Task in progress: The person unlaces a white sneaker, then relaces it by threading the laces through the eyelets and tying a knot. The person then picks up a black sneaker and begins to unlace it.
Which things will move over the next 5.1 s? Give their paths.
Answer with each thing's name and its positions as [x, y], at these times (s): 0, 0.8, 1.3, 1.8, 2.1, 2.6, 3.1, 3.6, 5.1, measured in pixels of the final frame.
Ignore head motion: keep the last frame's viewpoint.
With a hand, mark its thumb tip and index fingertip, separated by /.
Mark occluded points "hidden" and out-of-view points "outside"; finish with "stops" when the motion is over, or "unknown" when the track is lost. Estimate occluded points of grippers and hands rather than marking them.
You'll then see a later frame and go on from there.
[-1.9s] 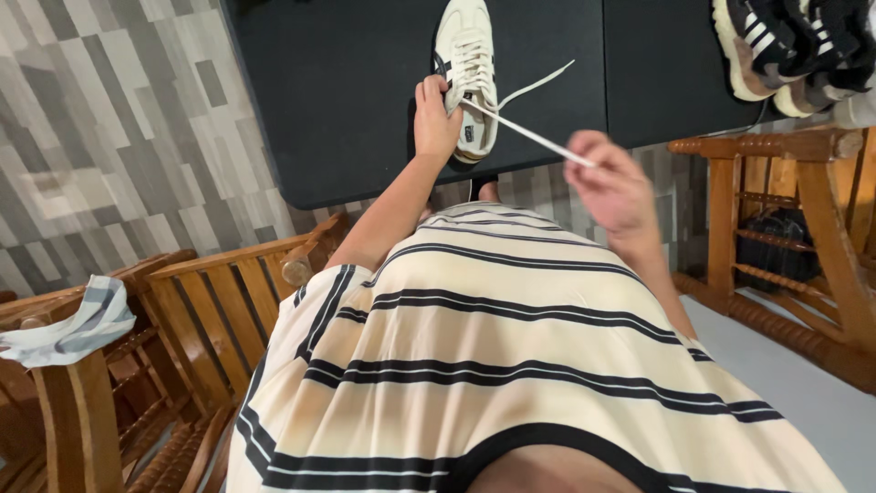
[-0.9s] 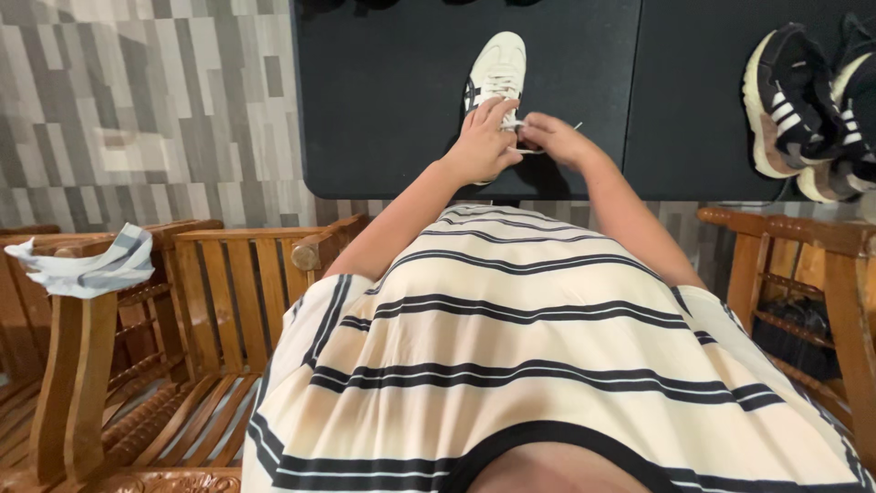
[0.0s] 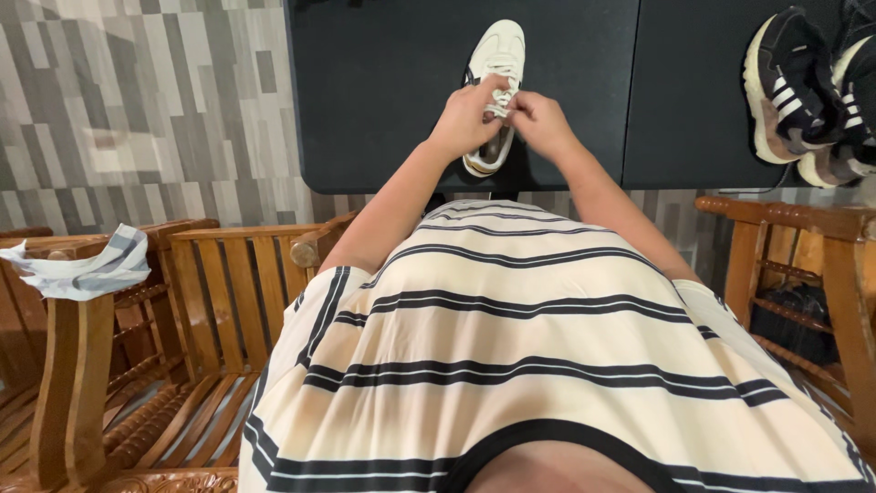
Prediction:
white sneaker with black stripes: [493, 93] [493, 93] [493, 93] [493, 93] [493, 93] [493, 93] [493, 93] [493, 93] outside
white shoelace: [502, 99] [496, 106] [505, 108] [498, 95] [495, 93] [496, 92] [496, 94] [499, 91] outside
left hand: [502, 120]/[506, 84] [451, 96]/[450, 101] [482, 112]/[472, 119] [494, 105]/[500, 106] [495, 107]/[495, 86] [495, 108]/[488, 102] [493, 103]/[489, 98] [494, 99]/[493, 96] outside
right hand: [511, 112]/[510, 110] [537, 117]/[538, 119] [534, 89]/[533, 98] [509, 102]/[500, 90] [503, 103]/[502, 95] [501, 101]/[505, 99] [500, 114]/[501, 102] [504, 128]/[504, 122] outside

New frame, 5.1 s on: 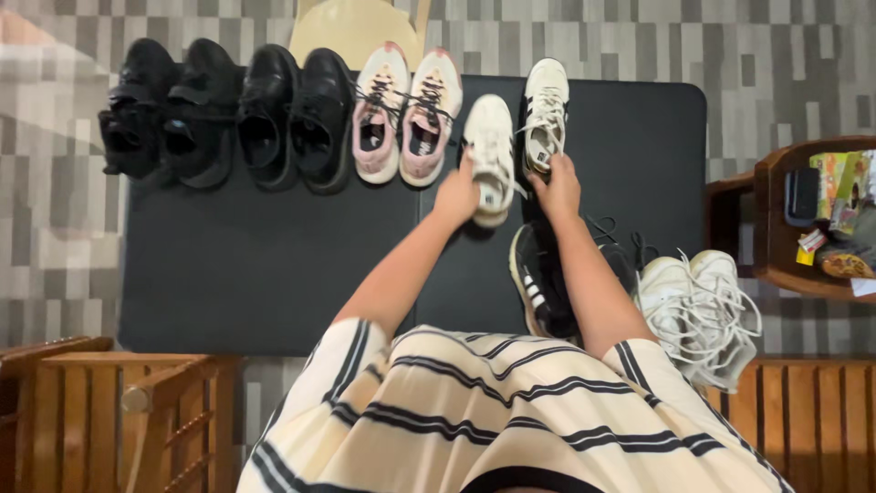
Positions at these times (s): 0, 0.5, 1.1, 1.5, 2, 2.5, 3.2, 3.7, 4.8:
white sneaker with black stripes: [489, 155] [476, 108] [352, 102] stops
white sneaker with black stripes: [545, 115] [521, 115] [403, 111] stops
white shoelace: [493, 162] [485, 100] [485, 100] [485, 100] [485, 100] [485, 100] [485, 100] hidden hidden
black sneaker with white stripes: [541, 278] [541, 278] [452, 196] [429, 218] [339, 242] [300, 262] [382, 268] stops
black sneaker with white stripes: [613, 271] [613, 271] [523, 202] [502, 229] [432, 259] [391, 260] [439, 269] stops
black speckled shoelace: [602, 230] [602, 230] [602, 230] [602, 230] [602, 230] [602, 230] [602, 230] [531, 271] [374, 236]
black speckled shoelace: [641, 249] [641, 249] [641, 249] [641, 249] [641, 249] [641, 249] [641, 249] [567, 301] [539, 271]
left hand: [473, 185]/[467, 144] [491, 142]/[482, 112] [466, 275]/[487, 243] [428, 285]/[440, 278] [327, 323]/[342, 318] [314, 330]/[312, 311] [504, 304]/[535, 290] [513, 269]/[507, 263] [365, 231]/[373, 231]
right hand: [529, 178]/[547, 162] [510, 180]/[526, 156] [514, 246]/[524, 223] [496, 266]/[509, 237] [432, 300]/[450, 274] [403, 284]/[422, 253] [546, 292]/[565, 270] [513, 300]/[513, 293] [398, 285]/[401, 263]

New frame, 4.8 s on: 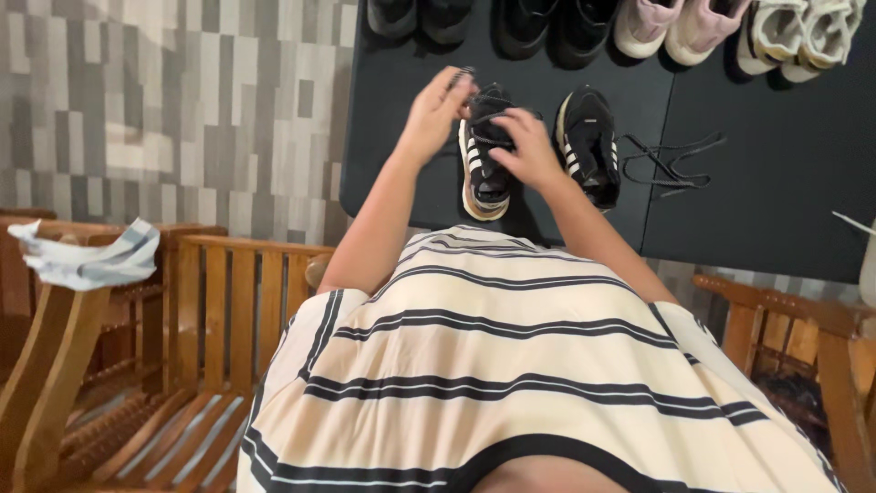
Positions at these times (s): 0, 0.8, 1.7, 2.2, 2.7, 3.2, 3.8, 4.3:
black sneaker with white stripes: [486, 153] [486, 153] [450, 151] [451, 150] [451, 151] [455, 153] [452, 158] [447, 161]
black speckled shoelace: [472, 89] [374, 112] [356, 113] [357, 111] [357, 110] [356, 111] [356, 109] [344, 114]
left hand: [465, 77]/[472, 80] [400, 162]/[395, 130] [448, 142]/[444, 131] [448, 139]/[444, 128] [446, 140]/[443, 132] [445, 144]/[446, 137] [445, 147]/[445, 142] [449, 171]/[442, 120]
right hand: [498, 153]/[499, 128] [519, 84]/[504, 99] [469, 120]/[474, 114] [470, 123]/[466, 110] [457, 125]/[464, 118] [460, 154]/[466, 115] [448, 159]/[443, 143] [431, 172]/[428, 166]

